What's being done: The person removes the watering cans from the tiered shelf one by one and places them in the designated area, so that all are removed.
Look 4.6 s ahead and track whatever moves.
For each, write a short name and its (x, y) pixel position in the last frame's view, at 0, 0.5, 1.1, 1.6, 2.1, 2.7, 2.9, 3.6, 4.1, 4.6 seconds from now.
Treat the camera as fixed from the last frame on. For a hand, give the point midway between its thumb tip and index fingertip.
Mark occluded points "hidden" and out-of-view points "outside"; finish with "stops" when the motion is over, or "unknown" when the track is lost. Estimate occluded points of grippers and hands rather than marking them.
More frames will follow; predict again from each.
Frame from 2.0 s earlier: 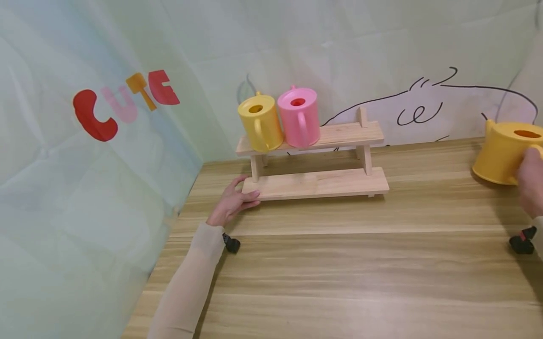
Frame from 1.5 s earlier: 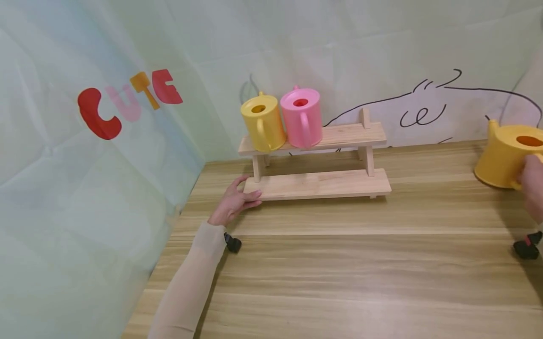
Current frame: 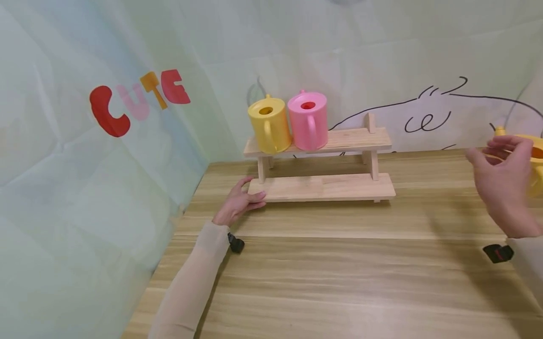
pink watering can: (308, 121) (308, 121) (308, 121) (309, 120) (309, 121) (310, 120) (310, 121) (320, 122) (350, 122) (405, 125)
right hand: (464, 142) (374, 141) (312, 135) (299, 133) (294, 132) (296, 128) (301, 129) (323, 131) (354, 134) (406, 140)

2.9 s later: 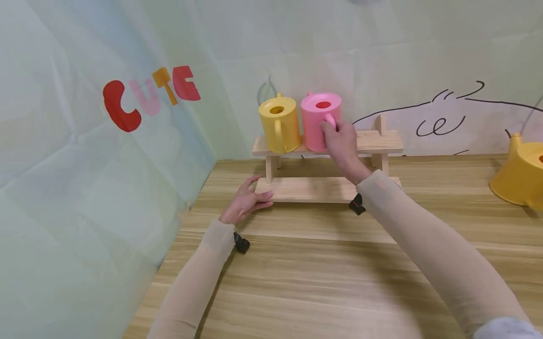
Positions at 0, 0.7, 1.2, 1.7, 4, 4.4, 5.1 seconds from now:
pink watering can: (321, 121) (331, 123) (362, 124) (419, 128) (483, 173) stops
right hand: (312, 129) (334, 132) (366, 136) (419, 143) (470, 181) unknown

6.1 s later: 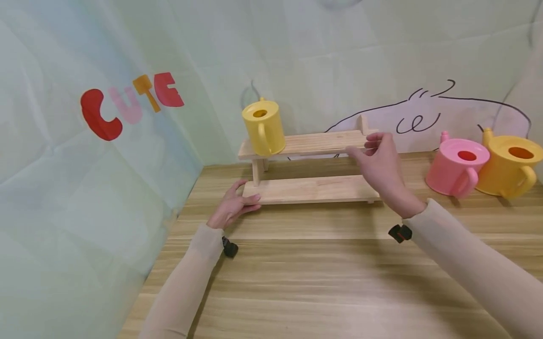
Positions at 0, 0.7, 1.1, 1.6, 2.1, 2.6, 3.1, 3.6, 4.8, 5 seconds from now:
small light-yellow watering can: (264, 127) (264, 127) (264, 127) (264, 126) (265, 126) (264, 129) (275, 128) (307, 125) (400, 129) (410, 129)
right hand: (346, 143) (274, 143) (256, 143) (250, 141) (246, 142) (254, 136) (271, 137) (302, 135) (392, 137) (404, 139)

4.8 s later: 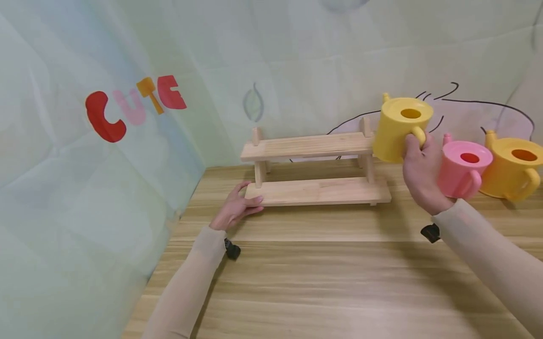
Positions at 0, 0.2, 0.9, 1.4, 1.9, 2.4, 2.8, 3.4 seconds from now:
small light-yellow watering can: (401, 130) (412, 130) (417, 149) (413, 162) (412, 166) stops
right hand: (394, 138) (406, 140) (412, 157) (408, 168) (407, 170) (403, 176) stops

